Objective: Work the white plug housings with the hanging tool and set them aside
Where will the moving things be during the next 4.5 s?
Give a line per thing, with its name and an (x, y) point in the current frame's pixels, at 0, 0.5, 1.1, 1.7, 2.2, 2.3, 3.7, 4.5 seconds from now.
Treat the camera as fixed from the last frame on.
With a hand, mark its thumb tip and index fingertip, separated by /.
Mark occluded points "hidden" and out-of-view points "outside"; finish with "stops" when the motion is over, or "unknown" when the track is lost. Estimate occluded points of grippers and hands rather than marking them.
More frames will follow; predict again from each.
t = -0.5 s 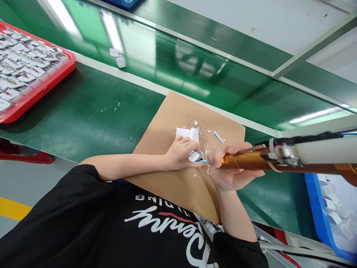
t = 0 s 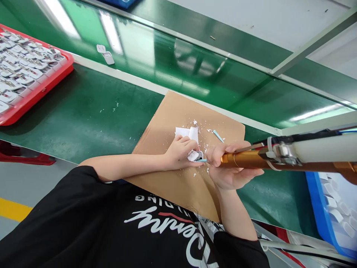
hanging orange pneumatic tool: (255, 159) (256, 158) (258, 159) (259, 160) (260, 159) (260, 159) (263, 153) (269, 146)
white plug housing: (195, 156) (198, 155) (202, 155) (204, 154) (205, 154) (205, 154) (204, 150) (193, 79)
left hand: (204, 163)/(195, 152) (204, 164)/(198, 152) (202, 163)/(199, 151) (202, 162)/(200, 151) (202, 163)/(200, 151) (202, 163)/(199, 151) (197, 153)/(198, 145) (184, 88)/(181, 77)
right hand: (265, 169)/(227, 155) (266, 168)/(226, 152) (270, 170)/(228, 153) (271, 170)/(229, 150) (271, 168)/(233, 153) (271, 168)/(232, 153) (272, 161)/(237, 144) (268, 160)/(234, 144)

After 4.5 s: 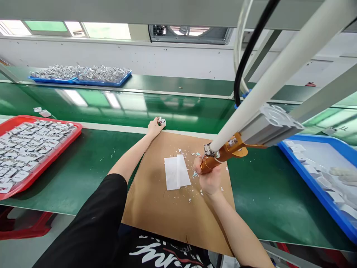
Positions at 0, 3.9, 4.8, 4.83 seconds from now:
hanging orange pneumatic tool: (219, 155) (216, 149) (200, 167) (199, 167)
white plug housing: (162, 122) (80, 117) stops
white plug housing: hidden (186, 143) (174, 176) (175, 177)
left hand: (165, 125)/(161, 118) (181, 149)/(185, 144) (174, 181)/(179, 172) (174, 182)/(180, 172)
right hand: (219, 165)/(200, 160) (214, 162)/(199, 160) (190, 174)/(185, 174) (189, 173)/(184, 173)

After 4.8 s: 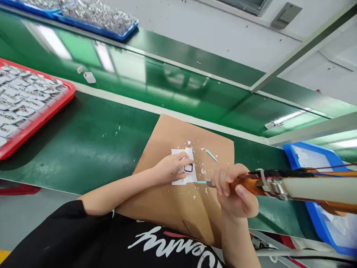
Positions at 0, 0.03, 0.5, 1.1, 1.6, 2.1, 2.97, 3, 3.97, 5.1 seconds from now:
hanging orange pneumatic tool: (258, 184) (256, 184) (255, 189) (256, 189) (255, 189) (256, 189) (260, 190) (260, 190) (261, 190) (270, 180)
white plug housing: (187, 167) (188, 169) (191, 177) (192, 179) (192, 178) (192, 178) (192, 178) (192, 178) (185, 144) (180, 105)
white plug housing: (270, 125) (270, 125) (270, 125) (270, 125) (270, 125) (270, 125) (270, 125) (270, 125) (270, 125) (220, 110)
left hand: (186, 172)/(192, 164) (186, 173)/(194, 165) (190, 181)/(197, 174) (195, 186)/(198, 177) (194, 185)/(196, 177) (188, 183)/(194, 177) (189, 184)/(199, 173) (189, 183)/(199, 173) (184, 148)/(186, 139) (206, 114)/(211, 107)
right hand: (237, 187)/(230, 185) (236, 185)/(229, 184) (234, 184)/(225, 186) (235, 183)/(227, 186) (234, 183)/(228, 185) (238, 183)/(228, 183) (239, 182)/(234, 189) (239, 182)/(234, 188) (242, 186)/(232, 185) (241, 177)/(230, 173)

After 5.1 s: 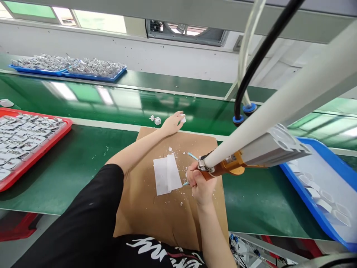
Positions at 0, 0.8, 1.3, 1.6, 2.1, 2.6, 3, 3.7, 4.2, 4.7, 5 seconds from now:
hanging orange pneumatic tool: (219, 165) (208, 160) (197, 173) (192, 173) (189, 171) (189, 171) (188, 171) (191, 170) stops
white plug housing: (182, 119) (144, 155) (148, 167) (151, 177) (145, 177) (143, 176) (143, 176) (141, 174) stops
left hand: (181, 124)/(184, 119) (150, 164)/(159, 159) (155, 175)/(161, 168) (164, 187)/(170, 177) (163, 190)/(170, 180) (164, 190)/(168, 180) (163, 190)/(169, 179) (161, 187)/(167, 176) stops
right hand: (194, 167)/(193, 168) (189, 159)/(190, 163) (179, 173)/(179, 176) (175, 173)/(175, 176) (175, 171)/(172, 174) (173, 170)/(175, 176) (173, 171)/(171, 173) (176, 170)/(177, 176) stops

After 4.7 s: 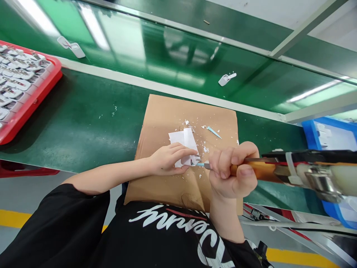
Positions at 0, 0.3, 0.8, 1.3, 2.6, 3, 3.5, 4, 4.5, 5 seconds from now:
hanging orange pneumatic tool: (277, 170) (277, 170) (278, 165) (290, 170) (287, 150) (284, 155) (279, 152) (273, 151) (269, 152) (270, 152)
white plug housing: (190, 160) (189, 160) (187, 154) (182, 81) (180, 61) stops
white plug housing: (224, 80) (224, 80) (224, 80) (224, 80) (204, 138) (197, 138) (194, 142) (197, 149) stops
left hand: (187, 164)/(196, 153) (187, 163)/(196, 154) (183, 157)/(189, 148) (185, 86)/(184, 81) (177, 140)/(189, 140) (187, 138)/(192, 136) (183, 143)/(192, 142) (191, 153)/(198, 144) (194, 156)/(202, 146) (195, 157)/(202, 146)
right hand: (240, 160)/(234, 165) (243, 162)/(232, 164) (245, 157)/(235, 160) (255, 163)/(244, 160) (254, 147)/(244, 146) (249, 151)/(239, 150) (252, 148)/(238, 148) (243, 147)/(231, 148) (242, 145)/(230, 150) (241, 145)/(232, 151)

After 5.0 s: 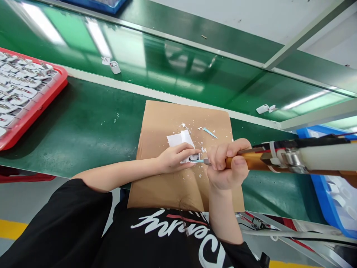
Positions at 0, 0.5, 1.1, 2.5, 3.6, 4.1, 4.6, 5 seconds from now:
hanging orange pneumatic tool: (262, 160) (265, 161) (268, 160) (268, 160) (270, 158) (266, 155) (265, 162) (270, 167)
white plug housing: (194, 157) (194, 157) (192, 157) (195, 158) hidden (224, 74) stops
white plug housing: (262, 109) (262, 109) (262, 109) (262, 109) (262, 109) (247, 94) (207, 163) (196, 161)
right hand: (236, 153)/(229, 159) (236, 154)/(228, 161) (240, 155)/(229, 157) (242, 155)/(231, 157) (239, 157)/(228, 157) (238, 157)/(226, 156) (240, 161)/(225, 155) (243, 167)/(228, 162)

